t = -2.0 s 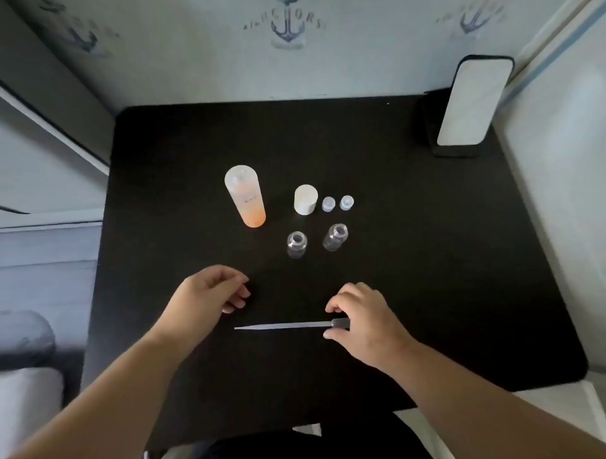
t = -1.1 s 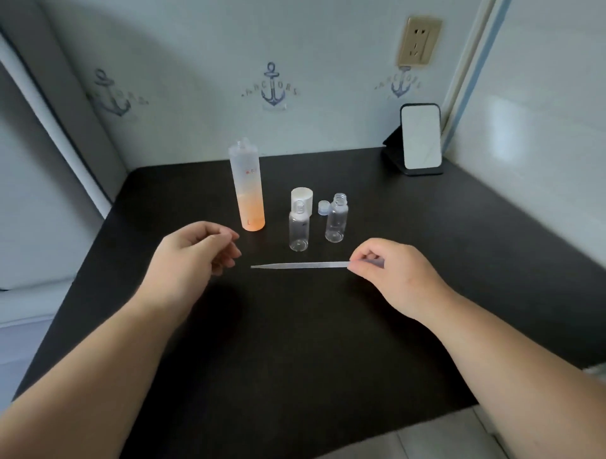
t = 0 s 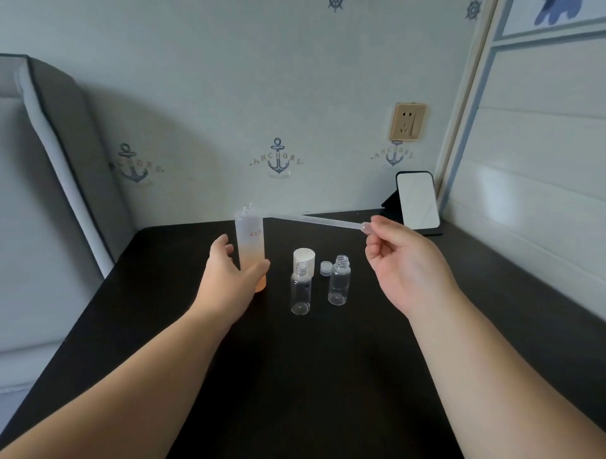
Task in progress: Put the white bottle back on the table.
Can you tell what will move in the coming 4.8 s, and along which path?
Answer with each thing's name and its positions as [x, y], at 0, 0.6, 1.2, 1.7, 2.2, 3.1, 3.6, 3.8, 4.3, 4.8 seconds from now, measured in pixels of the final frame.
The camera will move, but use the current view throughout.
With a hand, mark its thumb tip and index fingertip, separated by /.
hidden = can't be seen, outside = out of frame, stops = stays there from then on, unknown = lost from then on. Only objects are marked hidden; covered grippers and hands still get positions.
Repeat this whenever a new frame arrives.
tall frosted white and orange bottle: [251, 248] [245, 266] [253, 265] [255, 265] [255, 264] [259, 262] [260, 260] [257, 259] [252, 258] [248, 263]
translucent plastic pipette: [331, 222] [348, 227] [346, 230] [351, 225] [337, 198] [303, 198] [317, 192] [331, 187] [350, 216] [369, 240]
left hand: [265, 260]/[222, 232] [255, 268]/[249, 252] [262, 277]/[249, 248] [262, 278]/[251, 249] [259, 275]/[249, 249] [265, 275]/[256, 247] [265, 274]/[255, 246] [264, 271]/[255, 247] [263, 267]/[251, 243] [264, 266]/[236, 240]
right hand: [369, 227]/[370, 222] [403, 231]/[389, 228] [401, 227]/[387, 227] [408, 213]/[399, 216] [385, 170]/[382, 177] [325, 163]/[324, 176] [349, 150]/[343, 163] [375, 149]/[368, 162] [407, 200]/[394, 206] [422, 229]/[410, 233]

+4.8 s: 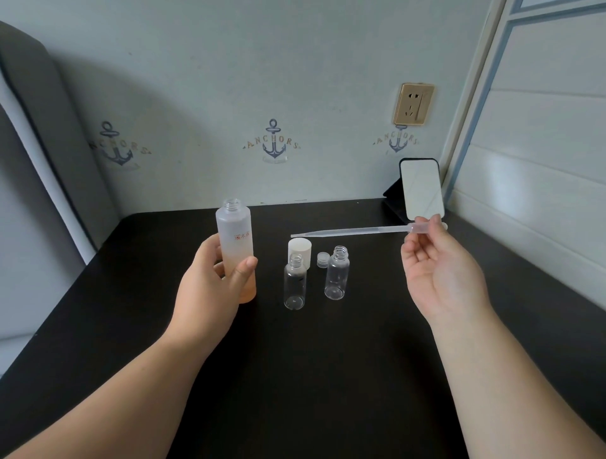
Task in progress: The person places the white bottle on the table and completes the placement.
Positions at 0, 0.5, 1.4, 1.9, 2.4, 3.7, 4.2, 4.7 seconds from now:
translucent plastic pipette: [370, 230] [373, 234] [370, 243] [364, 246] [364, 254] [368, 249] [365, 239] [358, 229]
small clear bottle: [294, 284] [294, 284] [287, 288] [283, 291] [296, 299] [292, 298] [293, 303] [293, 306]
left hand: [254, 257]/[225, 228] [303, 287]/[276, 249] [295, 299]/[286, 276] [289, 303]/[290, 277] [299, 318]/[304, 293] [294, 314]/[298, 292] [304, 325]/[297, 303] [255, 260]/[203, 225]
right hand: [428, 218]/[415, 223] [427, 223]/[420, 226] [422, 221]/[412, 231] [418, 222]/[402, 217] [414, 224]/[403, 224] [422, 221]/[413, 215] [419, 226]/[410, 220] [414, 225]/[407, 221]

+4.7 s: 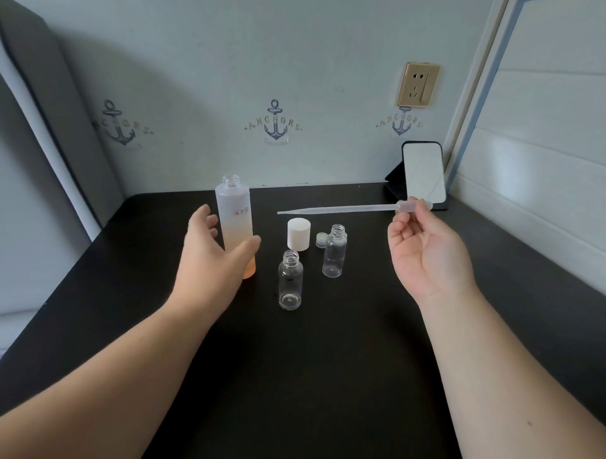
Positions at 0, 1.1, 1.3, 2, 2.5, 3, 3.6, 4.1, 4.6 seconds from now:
tall frosted white and orange bottle: [237, 228] [252, 226] [254, 225] [255, 227] [259, 235] [264, 236] [267, 237] [260, 232] [246, 229]
translucent plastic pipette: [356, 208] [352, 193] [358, 194] [354, 185] [345, 192] [324, 201] [334, 205] [364, 197] [369, 208]
left hand: [254, 236]/[203, 202] [262, 245]/[256, 227] [263, 244]/[258, 224] [256, 249]/[251, 227] [257, 253]/[252, 224] [259, 256]/[257, 224] [260, 256]/[256, 224] [259, 251]/[254, 226] [263, 244]/[254, 230]
right hand: [411, 204]/[404, 201] [415, 196]/[409, 192] [418, 197]/[416, 193] [412, 174]/[414, 173] [399, 176]/[400, 174] [373, 183]/[371, 179] [390, 188]/[383, 183] [423, 191]/[415, 187] [425, 196]/[418, 192]

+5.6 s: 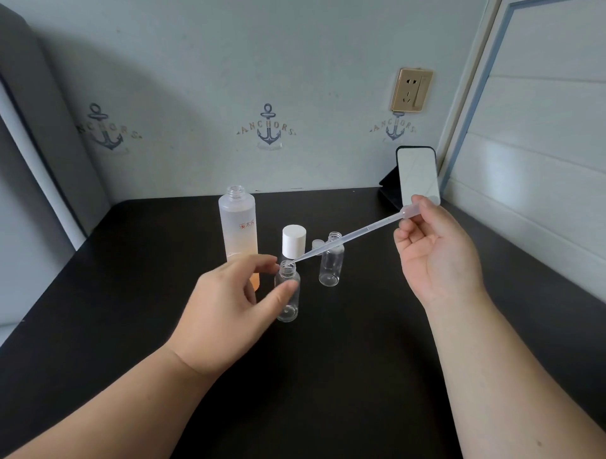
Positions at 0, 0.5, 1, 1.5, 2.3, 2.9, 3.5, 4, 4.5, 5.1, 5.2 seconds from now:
tall frosted white and orange bottle: [241, 239] [241, 239] [241, 239] [241, 239] [241, 239] [240, 241] [255, 241] [261, 244] [265, 250] stops
translucent plastic pipette: [362, 231] [364, 236] [359, 241] [358, 244] [372, 228] [360, 221] [361, 204] [367, 209] [362, 218] [330, 226] [331, 225]
left hand: [292, 283]/[282, 264] [290, 301]/[297, 274] [293, 302]/[297, 271] [295, 303]/[297, 272] [298, 304]/[287, 275] [257, 252]/[224, 219] [265, 263]/[258, 237] [261, 268]/[258, 241] [259, 272]/[259, 239] stops
right hand: [416, 203]/[412, 205] [414, 203]/[413, 202] [405, 209]/[404, 210] [405, 208]/[407, 212] [420, 203]/[408, 203] [414, 209]/[400, 206] [418, 202]/[410, 203] [422, 202]/[421, 200] [414, 205]/[419, 202] [385, 210]/[378, 208] [385, 210]/[376, 208]

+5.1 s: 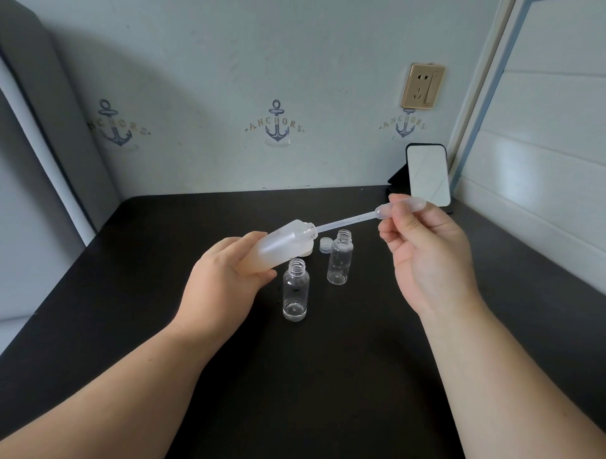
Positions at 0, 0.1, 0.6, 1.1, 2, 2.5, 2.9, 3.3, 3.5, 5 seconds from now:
tall frosted white and orange bottle: [275, 249] [275, 249] [272, 247] [264, 238] [249, 239] stops
translucent plastic pipette: [341, 223] [341, 223] [365, 213] [379, 202] [380, 229] [377, 231] [379, 231] [375, 235] [374, 236] [368, 214]
left hand: [268, 270]/[267, 233] [267, 269]/[265, 233] [267, 267]/[266, 234] [267, 261]/[261, 233] [256, 246]/[235, 223] [309, 287]/[296, 258] [309, 300]/[305, 271] [303, 300]/[303, 269] [306, 301]/[305, 270] [268, 251]/[238, 220]
right hand: [397, 207]/[391, 206] [398, 208]/[388, 206] [424, 200]/[416, 202] [447, 197]/[436, 197] [433, 202]/[425, 201] [429, 204]/[421, 200] [427, 203]/[424, 197] [422, 204]/[420, 206] [421, 207]/[420, 207] [426, 205]/[416, 203]

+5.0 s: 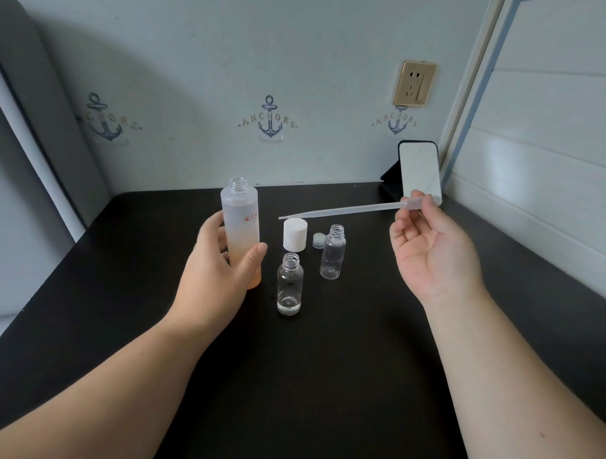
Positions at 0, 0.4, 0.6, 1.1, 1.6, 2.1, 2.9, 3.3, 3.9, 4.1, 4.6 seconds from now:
tall frosted white and orange bottle: [242, 233] [252, 232] [258, 232] [257, 230] [252, 231] [251, 230] [258, 234] [250, 227] [235, 230] stops
translucent plastic pipette: [361, 209] [361, 193] [364, 192] [365, 193] [359, 192] [336, 194] [324, 201] [353, 186] [363, 209] [360, 213] [358, 216]
left hand: [261, 245]/[231, 215] [264, 248]/[257, 229] [266, 251]/[263, 230] [258, 252]/[252, 227] [251, 249]/[245, 222] [247, 250]/[242, 219] [253, 253]/[245, 217] [249, 247]/[243, 221] [257, 241]/[227, 218] [260, 240]/[230, 218] [297, 268]/[284, 250]
right hand: [417, 199]/[407, 197] [422, 195]/[415, 188] [426, 194]/[418, 186] [426, 192]/[418, 188] [414, 184]/[411, 180] [386, 177]/[388, 179] [376, 181]/[369, 182] [414, 175]/[403, 174] [411, 179]/[402, 182] [405, 180]/[399, 187] [405, 179]/[398, 185]

